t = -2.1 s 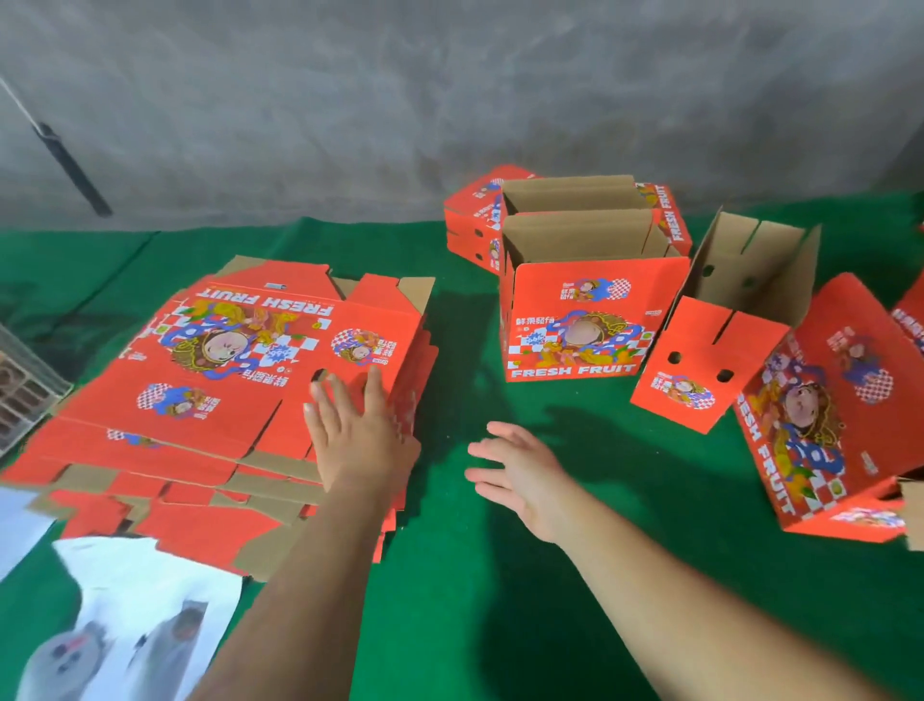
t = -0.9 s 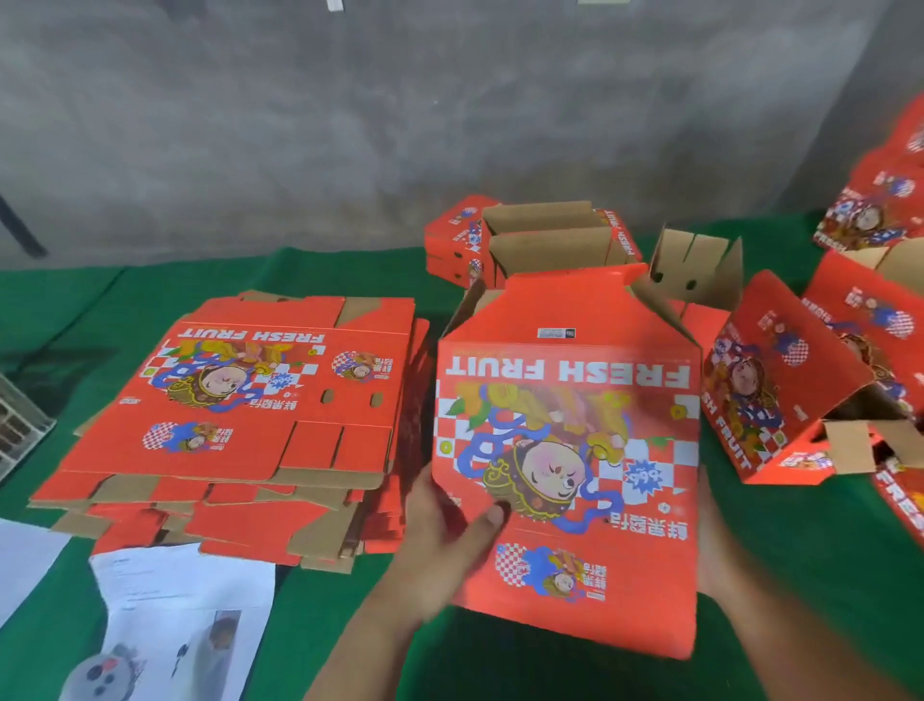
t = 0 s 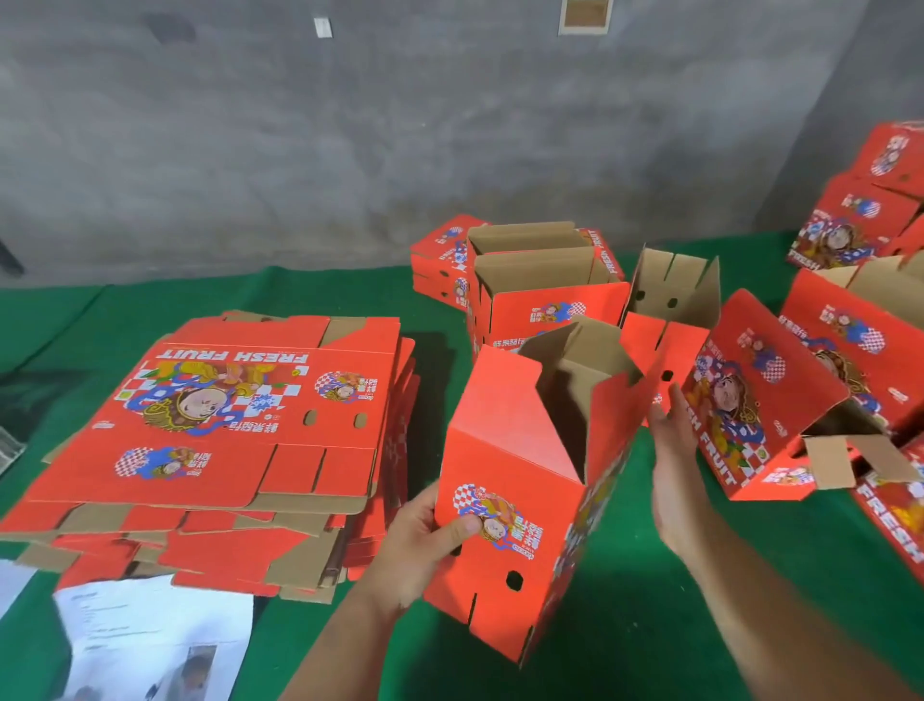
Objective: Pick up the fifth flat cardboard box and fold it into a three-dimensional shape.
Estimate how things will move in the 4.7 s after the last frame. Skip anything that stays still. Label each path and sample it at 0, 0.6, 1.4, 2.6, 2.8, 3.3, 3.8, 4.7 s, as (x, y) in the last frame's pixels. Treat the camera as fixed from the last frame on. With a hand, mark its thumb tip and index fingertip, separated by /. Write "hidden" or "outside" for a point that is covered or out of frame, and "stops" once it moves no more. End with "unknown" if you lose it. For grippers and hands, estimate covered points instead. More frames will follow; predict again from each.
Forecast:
red Fresh Fruit cardboard box: (537, 477) (523, 444) (502, 466) (511, 479) (514, 482) (521, 475) (512, 480) (512, 477)
left hand: (487, 513)/(482, 484) (567, 498)/(468, 403) (422, 453)/(399, 409) (435, 507)/(385, 441) (426, 498)/(415, 463) (404, 441)/(419, 457) (413, 457)/(408, 394) (496, 363)/(478, 367)
right hand: (647, 396)/(665, 376) (592, 390)/(613, 362) (627, 352)/(636, 365) (612, 449)/(643, 382) (618, 466)/(645, 384) (621, 448)/(647, 461) (623, 480)/(612, 404) (621, 486)/(610, 417)

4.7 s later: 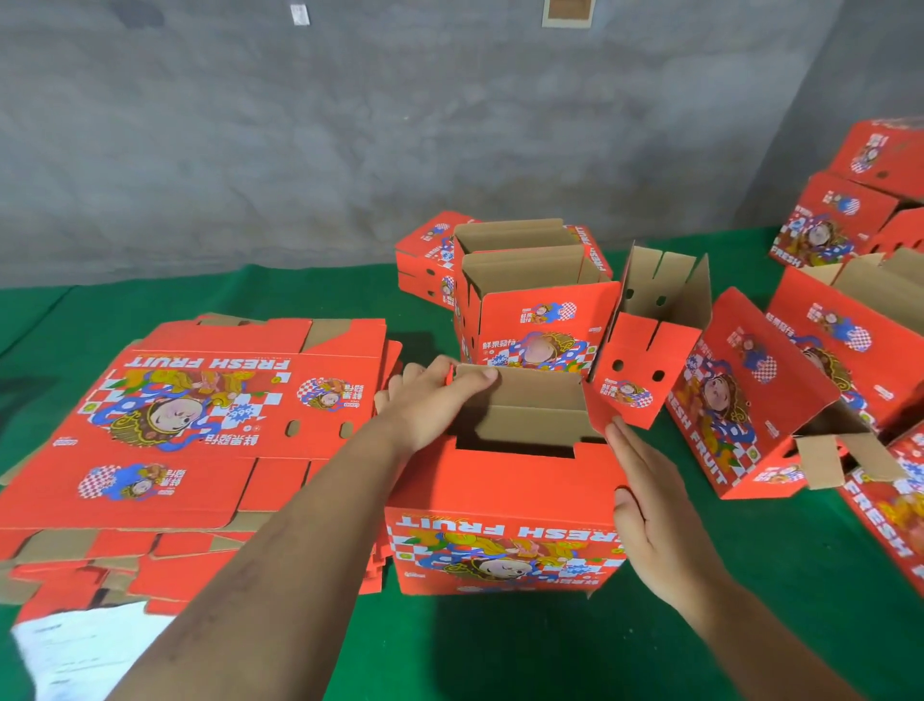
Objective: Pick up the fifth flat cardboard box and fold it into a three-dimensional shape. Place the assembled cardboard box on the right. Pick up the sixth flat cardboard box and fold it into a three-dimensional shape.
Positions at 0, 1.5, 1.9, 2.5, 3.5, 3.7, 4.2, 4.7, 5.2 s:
red Fresh Fruit cardboard box: (508, 491) (537, 455) (557, 443) (525, 389) (531, 327) (518, 324) stops
red Fresh Fruit cardboard box: (202, 419) (202, 419) (202, 419) (202, 419) (202, 419) (202, 419) (287, 451) (487, 478) (528, 500)
left hand: (490, 372)/(469, 373) (446, 447)/(429, 413) (479, 488)/(449, 439) (457, 474)/(404, 410) (459, 445)/(452, 413) (436, 414)/(442, 391) (437, 480)/(428, 434) (342, 456)/(328, 484) (456, 541)/(394, 475)
right hand: (619, 496)/(609, 426) (643, 418)/(673, 400) (622, 466)/(613, 441) (584, 453)/(594, 427) (542, 373)/(520, 386) (509, 369)/(502, 375) (427, 425)/(417, 416) (618, 442)/(603, 446) (642, 386)/(589, 415)

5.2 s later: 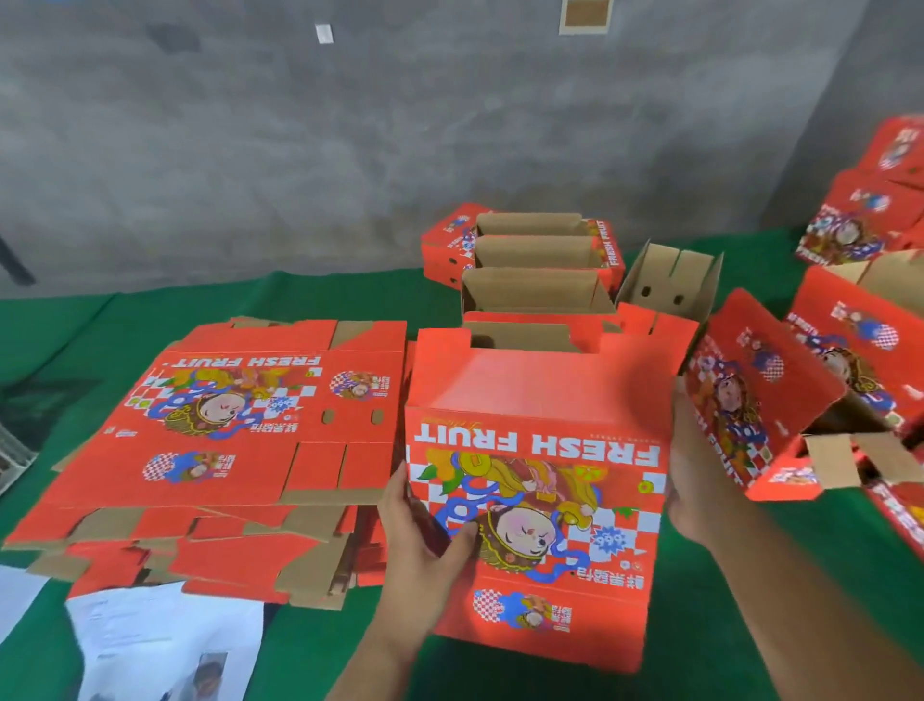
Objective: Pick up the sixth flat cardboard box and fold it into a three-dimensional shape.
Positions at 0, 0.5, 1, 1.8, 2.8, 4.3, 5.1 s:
red Fresh Fruit cardboard box: (541, 491) (532, 485) (535, 477) (512, 481) (549, 484) (539, 471) (539, 461)
left hand: (472, 529)/(413, 465) (449, 503)/(420, 461) (456, 479)/(444, 447) (445, 479)/(419, 438) (480, 461)/(483, 433) (452, 439)/(396, 400) (450, 492)/(484, 435)
right hand: (652, 379)/(601, 409) (671, 423)/(659, 394) (677, 457)/(662, 423) (566, 422)/(593, 395) (599, 413)/(624, 361) (575, 386)/(579, 341) (593, 363)/(639, 370)

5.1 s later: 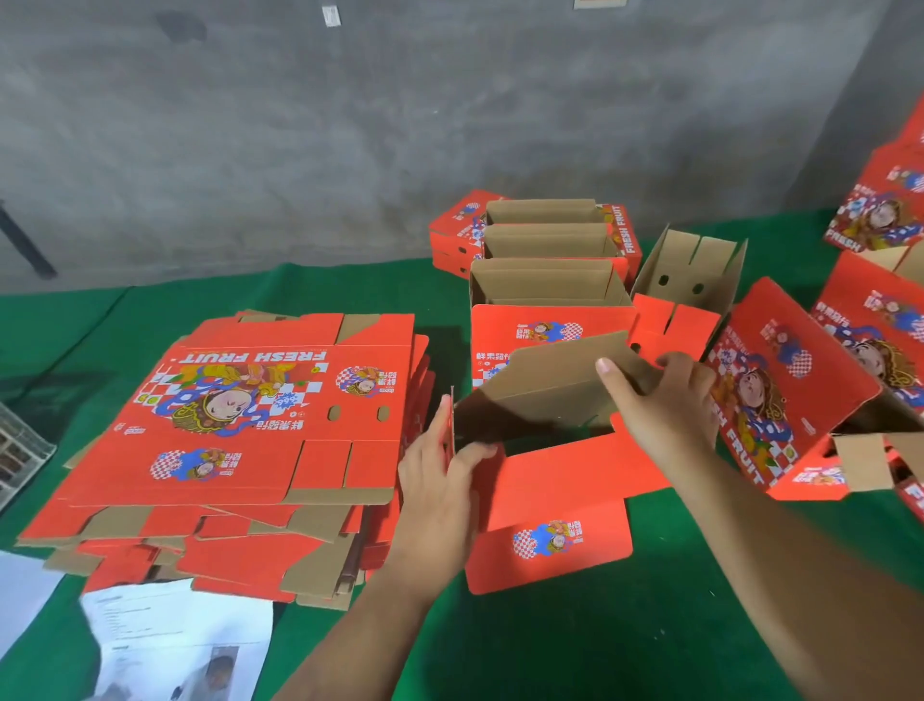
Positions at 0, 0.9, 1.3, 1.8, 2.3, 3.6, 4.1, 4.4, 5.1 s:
red Fresh Fruit cardboard box: (549, 463) (526, 455) (516, 460) (517, 482) (519, 498) (556, 458) (568, 510) (551, 489) (548, 497)
left hand: (456, 494)/(492, 437) (479, 379)/(469, 373) (436, 344)/(453, 388) (488, 454)/(445, 422) (402, 428)/(437, 446) (444, 478)/(449, 473) (425, 447)/(463, 535) (470, 467)/(450, 453) (474, 469)/(468, 468)
right hand: (607, 361)/(656, 366) (619, 434)/(616, 394) (613, 455)/(600, 431) (556, 455)/(618, 401) (582, 431)/(612, 432) (660, 481)/(629, 476) (707, 415)/(641, 441) (608, 506)/(631, 443) (594, 441)/(594, 409)

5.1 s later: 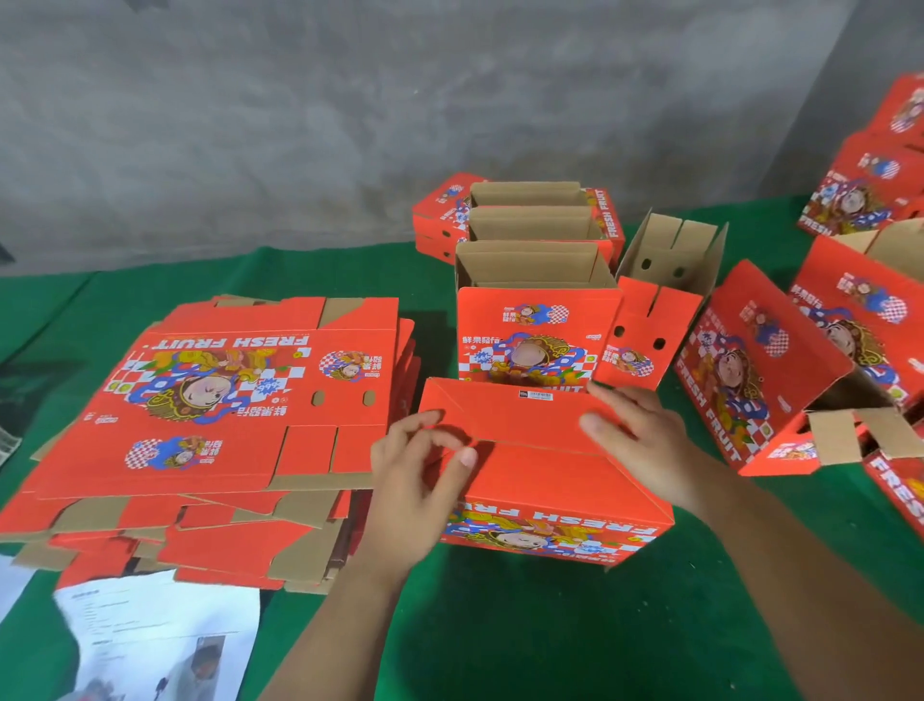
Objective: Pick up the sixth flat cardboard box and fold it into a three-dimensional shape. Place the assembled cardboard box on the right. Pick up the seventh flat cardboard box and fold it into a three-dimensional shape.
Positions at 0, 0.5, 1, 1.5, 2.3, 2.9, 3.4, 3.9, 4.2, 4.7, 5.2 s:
red Fresh Fruit cardboard box: (541, 474) (538, 475) (553, 499) (525, 399) (669, 426) (839, 495) (822, 492) stops
red Fresh Fruit cardboard box: (235, 393) (235, 393) (235, 393) (235, 393) (235, 393) (235, 393) (235, 393) (360, 465) (430, 511) (441, 489) (527, 488)
left hand: (465, 450)/(458, 450) (471, 454)/(459, 421) (427, 427)/(465, 443) (459, 463)/(421, 415) (536, 490)/(547, 468) (496, 498)/(508, 478) (386, 477)/(363, 434) (556, 517)/(540, 489) (313, 485)/(278, 489) (311, 489)/(293, 485) (416, 485)/(398, 459)
right hand: (582, 420)/(582, 390) (558, 442)/(592, 397) (642, 412)/(632, 420) (612, 437)/(622, 405) (587, 471)/(612, 452) (846, 514)/(869, 506) (503, 478)/(516, 422) (504, 447)/(495, 434) (574, 494)/(564, 482) (580, 468)/(573, 461) (608, 465)/(585, 491)

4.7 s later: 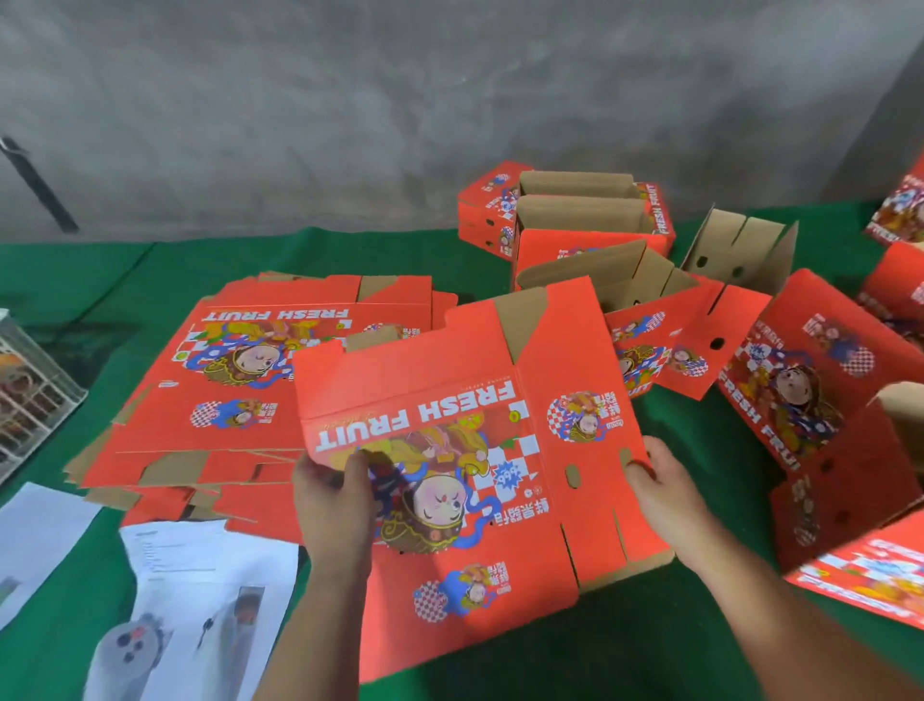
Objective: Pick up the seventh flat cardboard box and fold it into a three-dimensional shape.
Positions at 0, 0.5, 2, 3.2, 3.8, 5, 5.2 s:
red Fresh Fruit cardboard box: (476, 470) (565, 475) (575, 475) (574, 481) (577, 501) (598, 445) (638, 408)
left hand: (358, 454)/(342, 450) (462, 459)/(444, 433) (459, 432)/(458, 407) (568, 401)/(555, 356) (555, 438)/(542, 414) (559, 498)/(531, 453) (582, 501)/(580, 453)
right hand: (620, 460)/(614, 453) (653, 459)/(626, 483) (687, 430)/(756, 350) (720, 480)/(686, 415) (675, 392)/(699, 362) (713, 504)/(729, 449) (701, 488)/(751, 435)

